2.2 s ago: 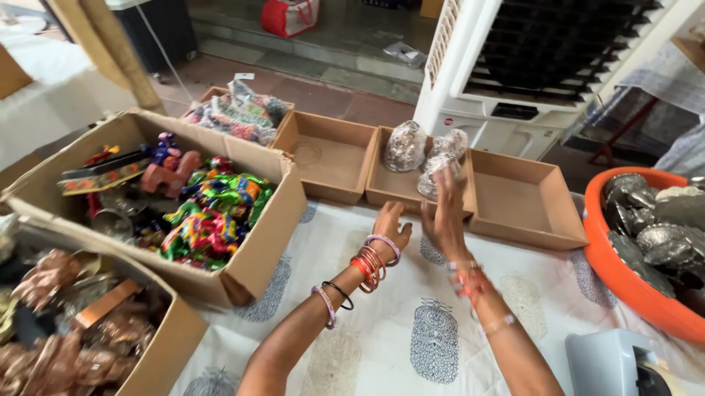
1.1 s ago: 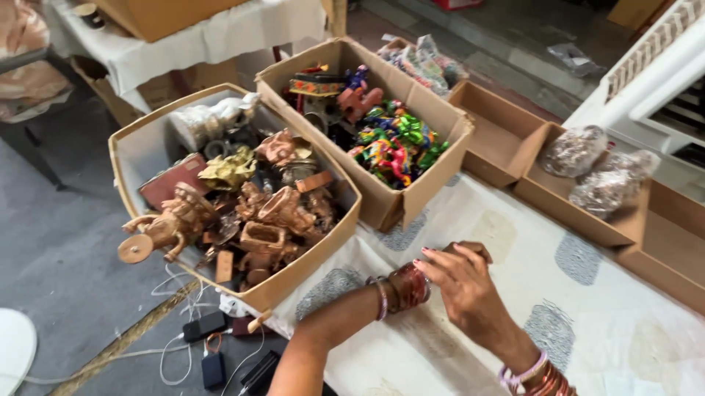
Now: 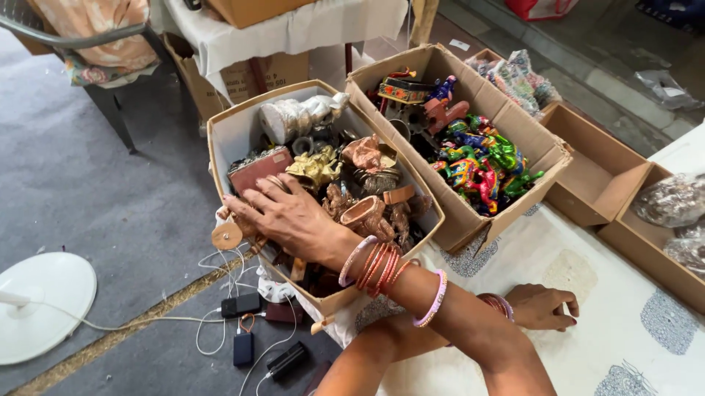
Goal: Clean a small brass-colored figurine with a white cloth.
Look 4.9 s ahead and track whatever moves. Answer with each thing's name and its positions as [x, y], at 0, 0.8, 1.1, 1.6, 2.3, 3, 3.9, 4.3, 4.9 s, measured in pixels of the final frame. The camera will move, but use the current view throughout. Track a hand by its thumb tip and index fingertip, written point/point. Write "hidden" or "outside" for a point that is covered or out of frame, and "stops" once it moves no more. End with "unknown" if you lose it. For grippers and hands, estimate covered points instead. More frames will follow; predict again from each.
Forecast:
copper-brass seated deity figurine: [240, 223] [439, 225] [422, 241] [393, 243] [393, 255] [383, 265] [380, 238] [380, 241] [381, 234]
small white cloth: [530, 281] [530, 281] [530, 281] [497, 257] [464, 234] [377, 257] [379, 268] [397, 246] [386, 260]
left hand: [417, 335]/[430, 316] [401, 224]/[399, 218] [394, 246]/[389, 230] [387, 271]/[370, 227] [383, 235]/[394, 245] [367, 229]/[396, 237] [357, 228]/[384, 231] [354, 228]/[378, 230] [362, 233]/[379, 228]
right hand: [259, 224]/[227, 195] [419, 235]/[457, 212] [399, 245]/[435, 227] [436, 253]/[452, 216] [460, 246]/[454, 224] [387, 259]/[379, 225] [393, 267]/[386, 255] [406, 248]/[402, 238] [400, 254]/[397, 242]

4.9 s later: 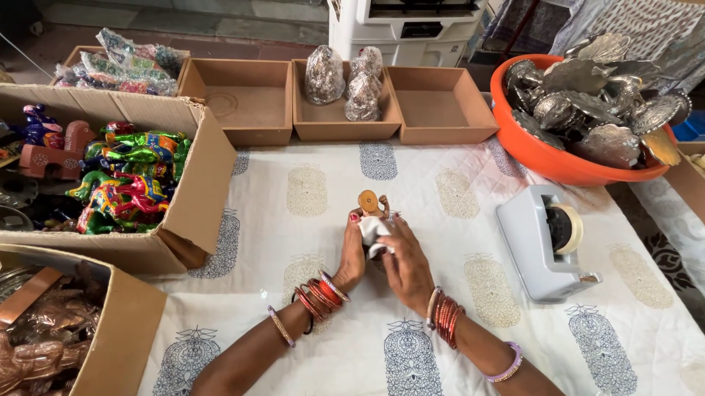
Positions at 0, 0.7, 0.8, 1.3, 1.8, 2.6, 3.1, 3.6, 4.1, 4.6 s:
copper-brass seated deity figurine: [373, 222] [387, 244] [383, 242] [386, 243] [371, 232] [364, 225] [364, 225] [364, 227] [368, 234] [376, 242]
small white cloth: [376, 233] [400, 209] [394, 210] [396, 218] [386, 231] [378, 241] [379, 238] [380, 232] [382, 248] [397, 246]
left hand: [354, 220]/[372, 216] [374, 227]/[388, 221] [374, 225]/[389, 219] [374, 225]/[388, 223] [350, 213]/[375, 216] [340, 213]/[366, 211] [344, 214]/[363, 212] [346, 217]/[363, 216] [344, 215]/[364, 219] [348, 215]/[367, 224]
right hand: [392, 242]/[389, 230] [400, 237]/[408, 203] [400, 240]/[406, 205] [398, 242]/[403, 211] [397, 245]/[387, 234] [382, 255]/[381, 245] [380, 251]/[381, 246] [379, 252]/[380, 247] [389, 247]/[390, 240] [397, 246]/[395, 236]

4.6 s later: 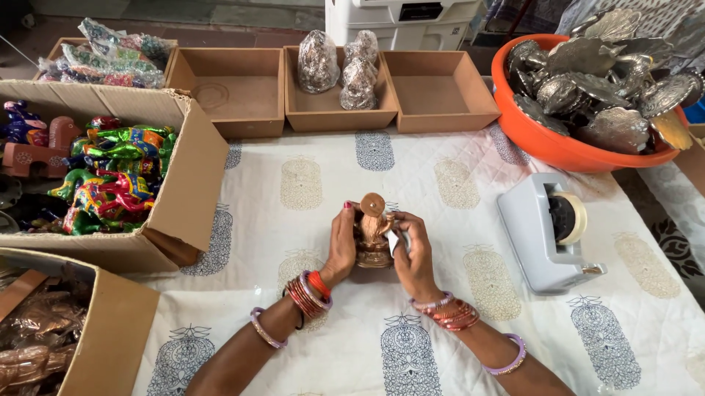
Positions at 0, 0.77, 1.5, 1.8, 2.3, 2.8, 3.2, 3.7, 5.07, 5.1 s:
copper-brass seated deity figurine: [372, 233] [369, 236] [367, 236] [367, 248] [365, 230] [366, 233] [362, 226] [365, 223] stops
small white cloth: [392, 239] [380, 225] [382, 220] [389, 228] [390, 240] [383, 232] [371, 238] [375, 234] [365, 234] [367, 232]
left hand: [343, 207]/[363, 215] [353, 203]/[376, 211] [354, 203]/[371, 208] [358, 208]/[374, 213] [346, 198]/[367, 203] [362, 215]/[364, 196] [357, 213]/[356, 195] [355, 208]/[366, 196] [345, 203]/[361, 193] [345, 202]/[361, 195]
right hand: [393, 237]/[391, 227] [394, 237]/[391, 222] [399, 236]/[392, 217] [397, 241]/[388, 228] [390, 244]/[387, 229] [389, 236]/[387, 223] [383, 247]/[374, 235] [380, 251]/[375, 244] [377, 251]/[367, 240] [380, 247]/[371, 235]

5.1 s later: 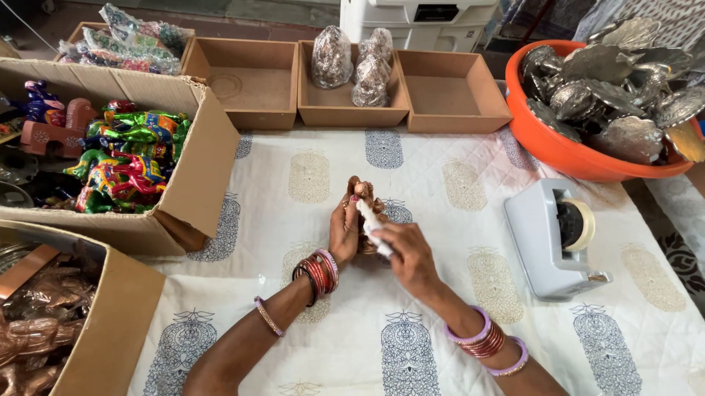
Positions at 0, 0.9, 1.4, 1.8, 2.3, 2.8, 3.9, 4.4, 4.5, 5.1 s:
copper-brass seated deity figurine: [368, 215] [368, 215] [369, 213] [368, 212] [362, 214] [361, 218] [362, 215] [370, 220] [369, 222] [366, 234]
small white cloth: [373, 228] [366, 257] [364, 257] [366, 250] [372, 241] [390, 230] [388, 233] [397, 230] [396, 230] [392, 247]
left hand: [352, 197]/[368, 191] [350, 193]/[368, 194] [351, 195]/[369, 199] [350, 194]/[365, 208] [348, 197]/[365, 200] [344, 196]/[354, 200] [344, 195]/[354, 197] [353, 196]/[356, 193] [355, 197]/[361, 194] [336, 193]/[361, 200]
right hand: [385, 243]/[377, 231] [377, 251]/[369, 254] [378, 253]/[369, 253] [380, 250]/[371, 245] [392, 243]/[376, 236] [396, 236]/[389, 225] [398, 240]/[388, 224] [401, 238]/[392, 221] [403, 238]/[392, 219] [399, 237]/[399, 224]

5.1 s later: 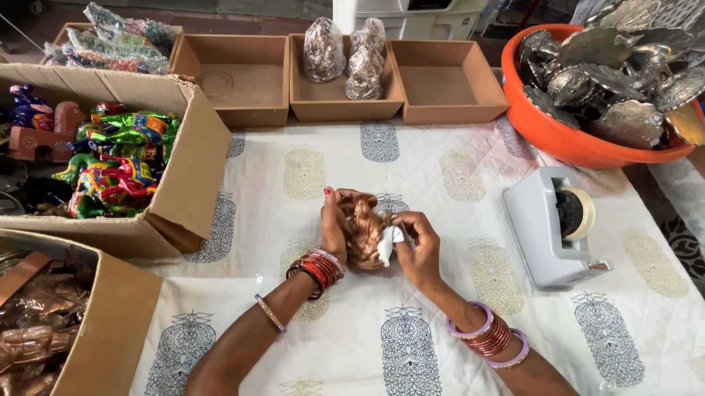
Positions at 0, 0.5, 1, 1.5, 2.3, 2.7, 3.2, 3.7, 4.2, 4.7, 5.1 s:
copper-brass seated deity figurine: [362, 231] [376, 234] [374, 241] [373, 245] [355, 222] [359, 231] [361, 233] [367, 240] [370, 244] [368, 254] [360, 243]
small white cloth: [389, 243] [390, 241] [391, 239] [397, 246] [361, 255] [375, 233] [379, 235] [383, 229] [392, 238] [388, 223] [375, 221]
left hand: [330, 191]/[357, 197] [381, 214]/[372, 200] [367, 207]/[365, 198] [366, 209]/[367, 202] [342, 194]/[343, 192] [343, 194]/[343, 191] [348, 197]/[350, 194] [355, 201]/[357, 195] [359, 203]/[360, 196] [362, 208]/[374, 208] [348, 197]/[354, 199]
right hand: [395, 233]/[395, 220] [398, 235]/[398, 229] [395, 235]/[391, 226] [384, 242]/[388, 230] [386, 251]/[375, 249] [399, 246]/[381, 235] [397, 246]/[382, 238] [397, 244]/[384, 232] [397, 241]/[386, 227] [393, 241]/[386, 223] [388, 242]/[381, 224]

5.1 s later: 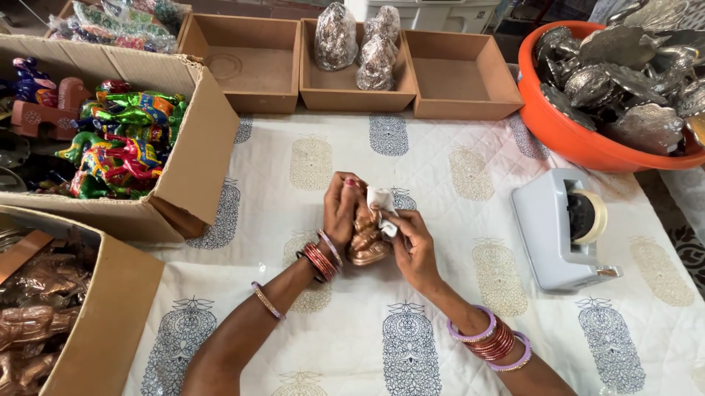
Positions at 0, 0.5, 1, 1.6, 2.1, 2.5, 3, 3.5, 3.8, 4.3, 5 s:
copper-brass seated deity figurine: [367, 231] [366, 213] [359, 203] [358, 207] [358, 209] [369, 226] [370, 214] [375, 220] [373, 220] [388, 235] [387, 232]
small white cloth: [382, 209] [352, 252] [360, 237] [356, 239] [361, 235] [385, 211] [390, 212] [385, 222] [381, 226] [411, 209] [405, 215]
left hand: [356, 184]/[362, 186] [356, 179]/[363, 186] [341, 174]/[349, 181] [339, 179]/[346, 182] [338, 182]/[347, 184] [343, 179]/[350, 184] [382, 198]/[373, 188] [372, 207]/[367, 180] [376, 210]/[370, 178] [394, 226]/[396, 188] [393, 224]/[395, 186]
right hand: [395, 231]/[389, 213] [383, 258]/[372, 245] [387, 242]/[379, 232] [380, 252]/[374, 241] [373, 254]/[375, 242] [390, 228]/[386, 228] [392, 228]/[391, 222] [396, 226]/[391, 214] [392, 228]/[389, 217] [412, 213]/[412, 202] [406, 220]/[409, 208]

